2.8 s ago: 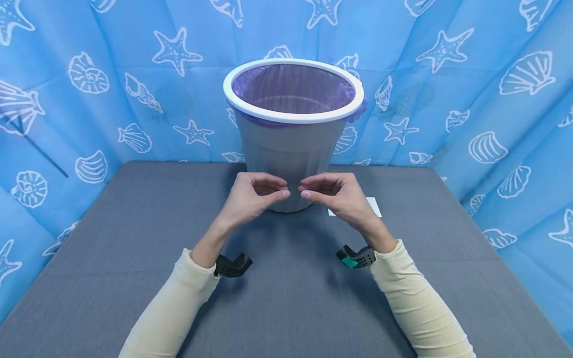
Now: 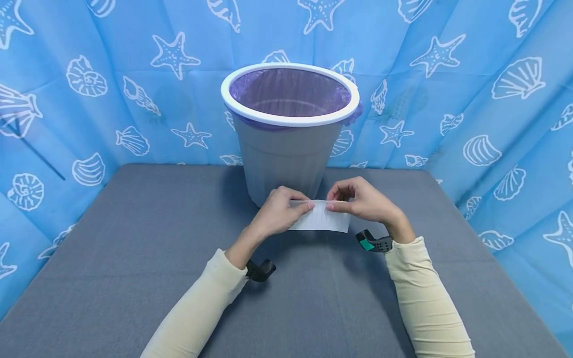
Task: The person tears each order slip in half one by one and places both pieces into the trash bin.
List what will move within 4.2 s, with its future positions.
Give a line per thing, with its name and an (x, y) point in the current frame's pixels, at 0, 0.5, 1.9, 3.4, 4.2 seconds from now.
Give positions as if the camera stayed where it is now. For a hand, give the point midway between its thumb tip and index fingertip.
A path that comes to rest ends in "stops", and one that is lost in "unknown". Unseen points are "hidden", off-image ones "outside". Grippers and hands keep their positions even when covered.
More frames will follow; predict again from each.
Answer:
white order slip: (320, 217) (288, 205) (264, 200) (237, 179) hidden
torn half of white order slip: hidden hidden (299, 198) (331, 175) hidden
left hand: (319, 205) (288, 194) (275, 182) (249, 158) unknown
right hand: (333, 206) (303, 195) (300, 181) (335, 156) unknown

